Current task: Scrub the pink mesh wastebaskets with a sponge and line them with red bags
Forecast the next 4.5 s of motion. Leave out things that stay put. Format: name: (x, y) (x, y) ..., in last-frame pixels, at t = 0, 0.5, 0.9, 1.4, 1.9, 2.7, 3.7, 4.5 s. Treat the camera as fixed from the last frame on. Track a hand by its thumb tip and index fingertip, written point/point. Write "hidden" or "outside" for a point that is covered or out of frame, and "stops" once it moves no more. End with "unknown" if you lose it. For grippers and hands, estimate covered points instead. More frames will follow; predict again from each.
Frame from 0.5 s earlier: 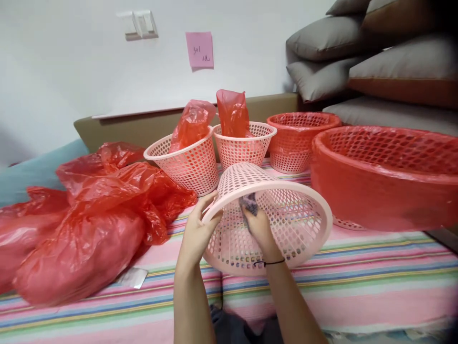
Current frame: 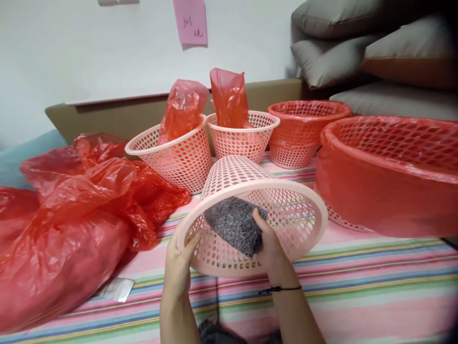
pink mesh wastebasket: (248, 216) (250, 212) (256, 210) (243, 210) stops
gray and purple sponge: (235, 225) (247, 212) (236, 222) (234, 225) (235, 224) (235, 224) (234, 224) (242, 217)
left hand: (202, 229)/(193, 212) (200, 225)/(192, 212) (201, 224)/(195, 216) (185, 227)/(180, 220) (185, 226)/(183, 222) (185, 225)/(182, 220) (164, 228)/(183, 216) (171, 223)/(186, 215)
right hand: (251, 206)/(239, 205) (237, 230)/(239, 210) (228, 243)/(226, 221) (227, 249)/(223, 226) (227, 249)/(224, 226) (226, 249)/(223, 226) (228, 249)/(224, 224) (249, 208)/(241, 203)

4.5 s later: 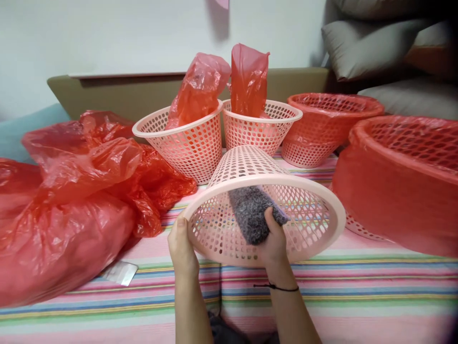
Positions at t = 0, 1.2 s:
pink mesh wastebasket: (259, 207) (235, 227)
gray and purple sponge: (254, 213) (377, 241)
left hand: (181, 214)/(195, 206) (246, 258)/(247, 237)
right hand: (264, 205)/(253, 198) (397, 242)/(368, 221)

